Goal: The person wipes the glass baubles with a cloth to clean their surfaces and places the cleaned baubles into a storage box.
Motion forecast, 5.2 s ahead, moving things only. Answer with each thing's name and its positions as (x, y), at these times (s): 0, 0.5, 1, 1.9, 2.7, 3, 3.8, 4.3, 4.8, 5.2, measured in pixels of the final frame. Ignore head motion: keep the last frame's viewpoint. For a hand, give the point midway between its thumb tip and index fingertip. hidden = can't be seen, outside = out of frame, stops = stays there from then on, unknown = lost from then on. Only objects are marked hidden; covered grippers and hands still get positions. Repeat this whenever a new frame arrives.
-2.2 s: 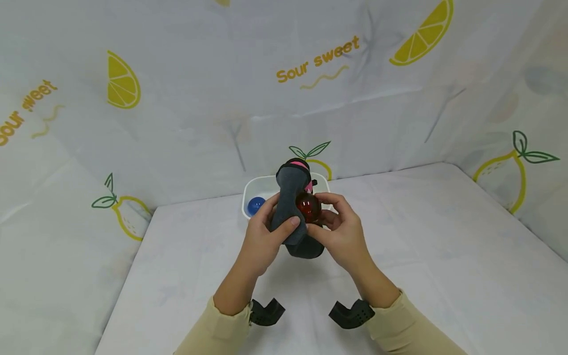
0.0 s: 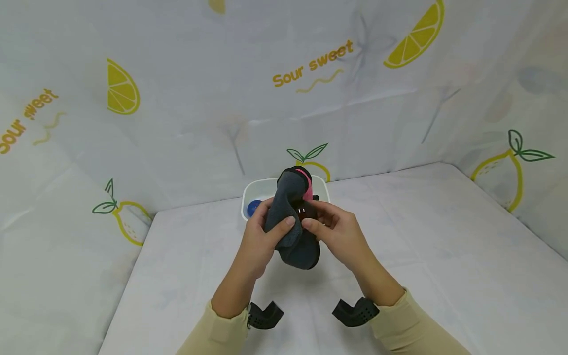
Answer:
right hand: (311, 213) (309, 219) (309, 221) (306, 223) (311, 216) (309, 218) (308, 220) (307, 226) (309, 218) (310, 216)

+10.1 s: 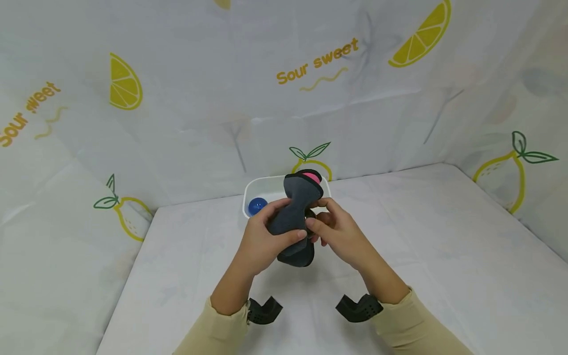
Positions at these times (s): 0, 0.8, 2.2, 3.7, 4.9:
left hand: (305, 215) (299, 208) (298, 208) (294, 208) (288, 205)
right hand: (313, 214) (311, 219) (312, 219) (313, 217) (306, 225)

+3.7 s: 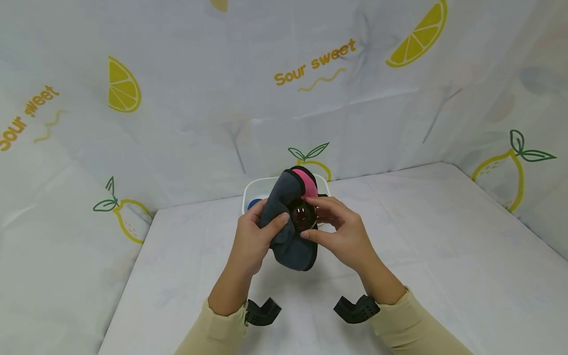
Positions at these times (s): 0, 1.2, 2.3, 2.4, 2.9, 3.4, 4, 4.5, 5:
right hand: (312, 218) (305, 226) (308, 220) (308, 221) (311, 219) (310, 220) (311, 217) (309, 224) (305, 232)

